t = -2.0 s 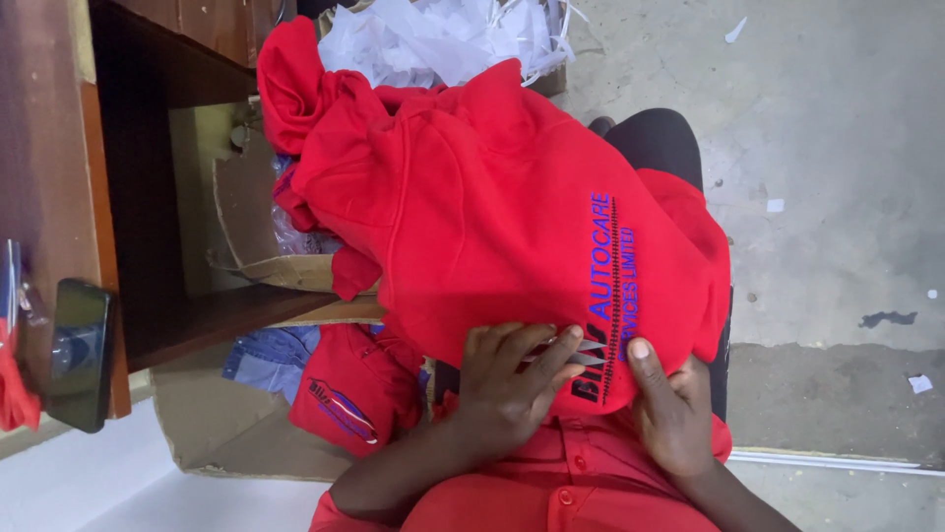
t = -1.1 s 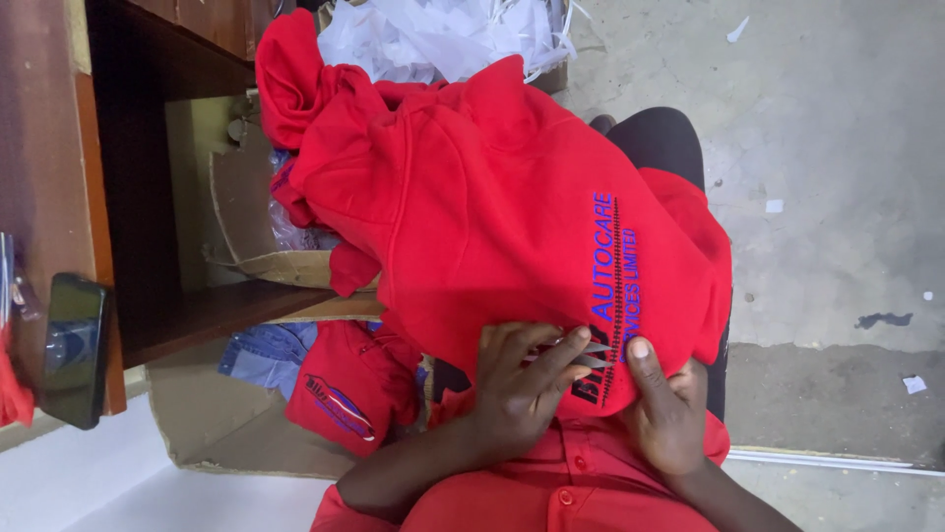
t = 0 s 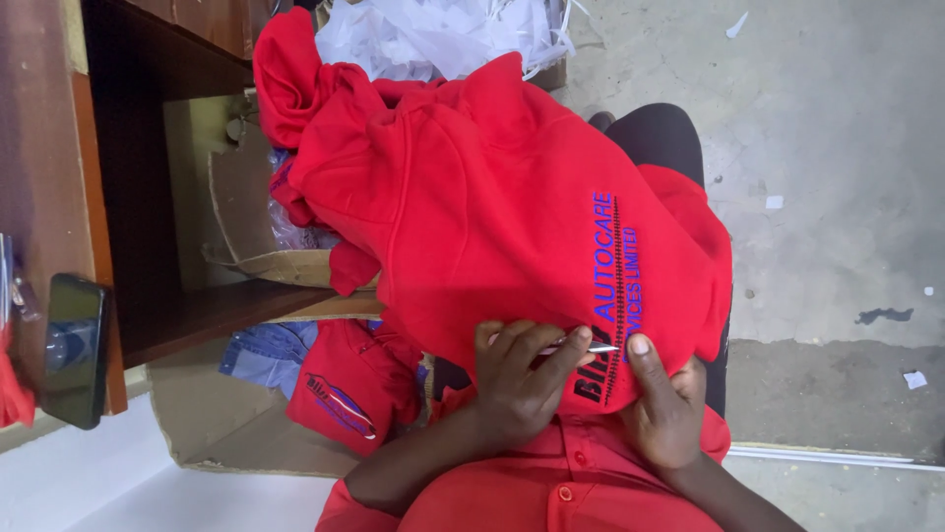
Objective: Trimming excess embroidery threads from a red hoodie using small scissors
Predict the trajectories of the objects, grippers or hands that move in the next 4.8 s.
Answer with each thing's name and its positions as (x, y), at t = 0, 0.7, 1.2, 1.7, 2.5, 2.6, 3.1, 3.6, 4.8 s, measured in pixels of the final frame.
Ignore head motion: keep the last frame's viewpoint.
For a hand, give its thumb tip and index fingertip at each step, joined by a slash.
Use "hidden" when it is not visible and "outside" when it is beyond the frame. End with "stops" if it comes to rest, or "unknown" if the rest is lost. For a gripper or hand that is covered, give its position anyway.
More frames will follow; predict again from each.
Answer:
right hand: (635, 336)/(606, 331) (637, 341)/(634, 389) (636, 342)/(622, 380) (634, 341)/(614, 366) (644, 344)/(614, 329) stops

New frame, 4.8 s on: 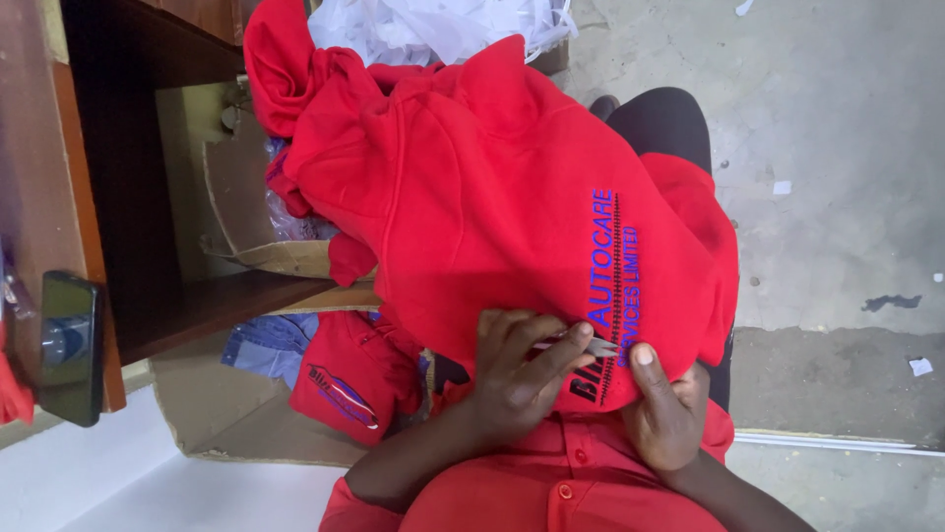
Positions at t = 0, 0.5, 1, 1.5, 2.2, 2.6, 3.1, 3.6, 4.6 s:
small thread snips: (580, 344) (574, 341) (569, 337) (570, 337) (578, 337) (576, 337) (570, 334) (570, 333) (565, 328)
left hand: (592, 352)/(584, 330) (586, 348)/(578, 327) (582, 348)/(572, 319) (586, 347)/(577, 318) (590, 342)/(583, 323) (588, 342)/(579, 323) (585, 347)/(574, 315) (583, 344)/(574, 315) (578, 336)/(569, 313)
right hand: (641, 345)/(618, 322) (634, 342)/(616, 316) (640, 335)/(617, 315) (639, 335)/(621, 308) (637, 336)/(614, 321) (636, 340)/(619, 332) (631, 344)/(648, 396) (628, 343)/(646, 398) (625, 345)/(666, 401)

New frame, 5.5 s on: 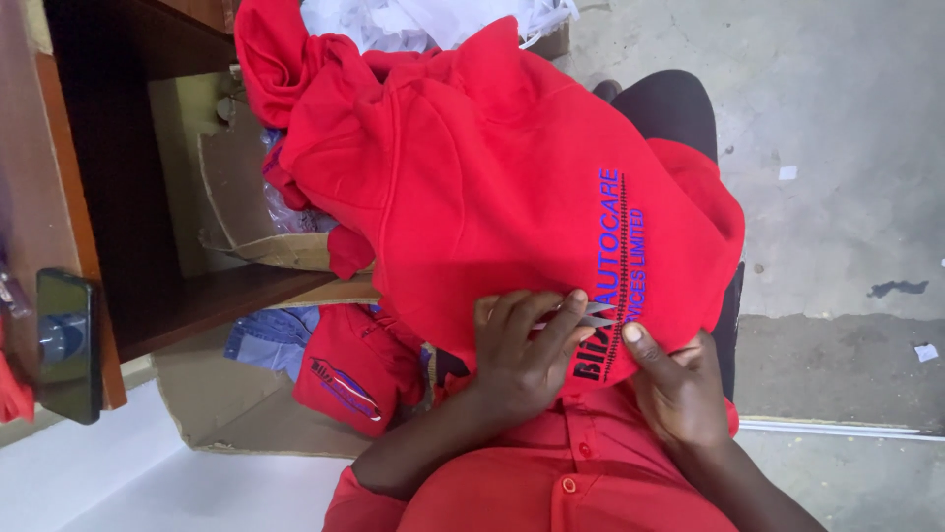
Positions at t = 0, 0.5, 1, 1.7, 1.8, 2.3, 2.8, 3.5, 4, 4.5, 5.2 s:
right hand: (628, 325)/(621, 283) (628, 324)/(617, 285) (624, 324)/(613, 307) (626, 327)/(614, 310) (624, 327)/(613, 310) (619, 328)/(610, 316) (616, 332)/(618, 348) (620, 331)/(611, 299) (620, 331)/(612, 336) (613, 333)/(610, 294) (614, 334)/(612, 280)

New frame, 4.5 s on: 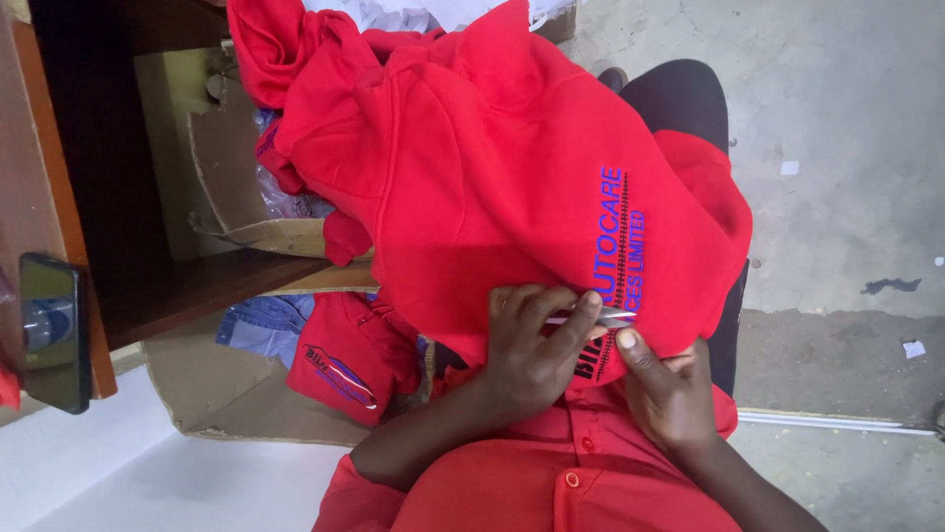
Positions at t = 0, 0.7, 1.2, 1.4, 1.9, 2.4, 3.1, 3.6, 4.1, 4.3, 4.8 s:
small thread snips: (594, 316) (575, 309) (582, 337) (580, 328) (584, 324) (579, 321) (573, 319) (575, 317) (576, 319) (579, 322) (572, 312)
left hand: (603, 323)/(594, 302) (586, 314)/(577, 294) (600, 350)/(597, 313) (599, 339)/(595, 306) (604, 333)/(597, 302) (595, 331)/(588, 305) (596, 324)/(591, 309) (588, 325)/(581, 303) (590, 331)/(582, 302) (591, 333)/(586, 305) (583, 321)/(576, 299)
right hand: (622, 332)/(619, 292) (622, 333)/(621, 277) (651, 313)/(668, 266) (658, 321)/(667, 259) (648, 321)/(668, 265) (643, 322)/(641, 271) (637, 325)/(636, 278) (641, 326)/(638, 272) (635, 327)/(632, 270) stops

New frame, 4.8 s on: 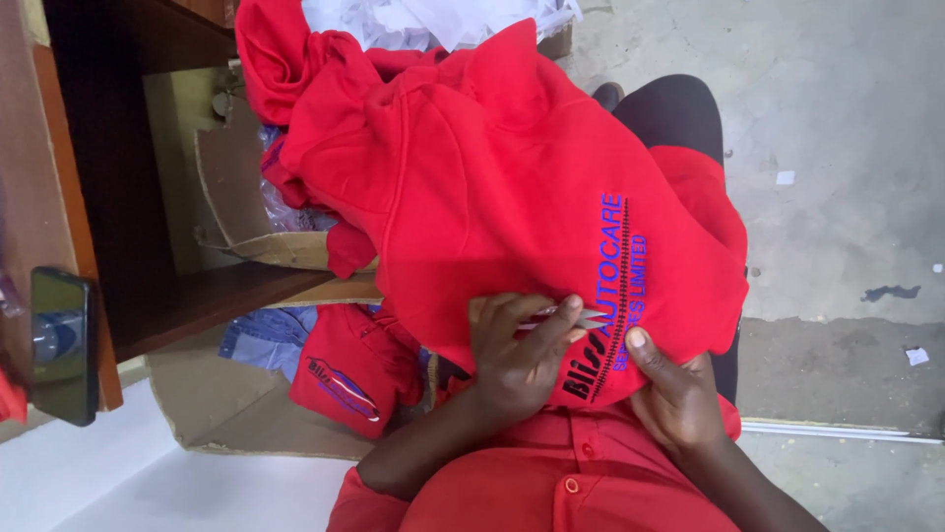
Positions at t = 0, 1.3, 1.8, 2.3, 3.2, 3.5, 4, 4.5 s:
right hand: (632, 330)/(625, 278) (630, 334)/(627, 294) (626, 337)/(618, 306) (627, 334)/(624, 289) (624, 336)/(616, 300) (626, 334)/(624, 289) (626, 333)/(628, 279) (621, 338)/(618, 295)

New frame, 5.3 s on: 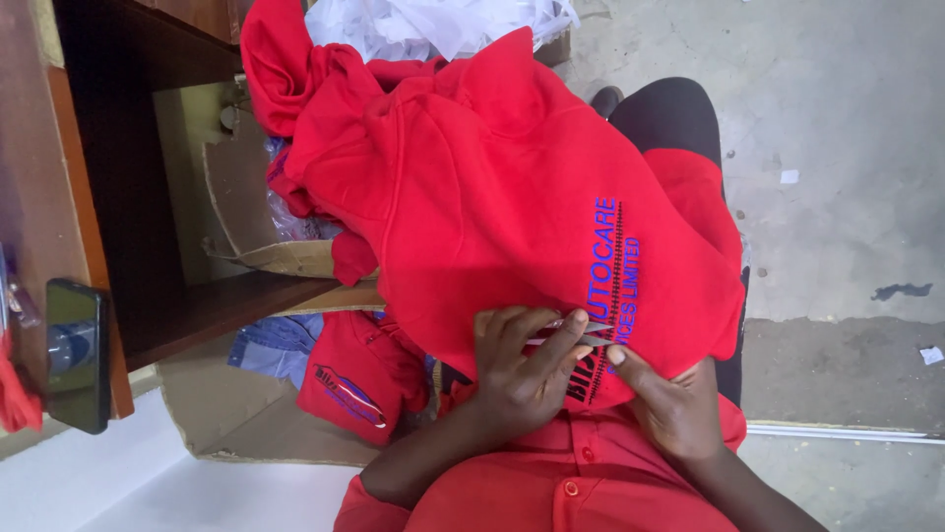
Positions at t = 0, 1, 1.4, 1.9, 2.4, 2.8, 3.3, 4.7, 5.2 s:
red embroidered hoodie: (509, 214) (510, 216) (507, 218) (522, 225) (538, 250) (535, 260) (546, 241) (546, 237) (540, 235)
small thread snips: (573, 334) (571, 331) (578, 327) (566, 363) (561, 442) (656, 490) (618, 351) (626, 354) (637, 357)
left hand: (584, 345)/(580, 317) (583, 335)/(574, 317) (578, 333)/(579, 310) (574, 377)/(575, 349) (553, 459)/(588, 442) (643, 470)/(694, 442) (639, 378)/(639, 337) (634, 361)/(638, 332) (642, 376)/(647, 337)
right hand: (610, 349)/(607, 317) (605, 351)/(602, 315) (616, 343)/(615, 292) (670, 314)/(682, 260) (722, 359)/(715, 293) (704, 342)/(691, 290) (704, 341)/(699, 288) (696, 345)/(690, 289) (688, 349)/(697, 310)

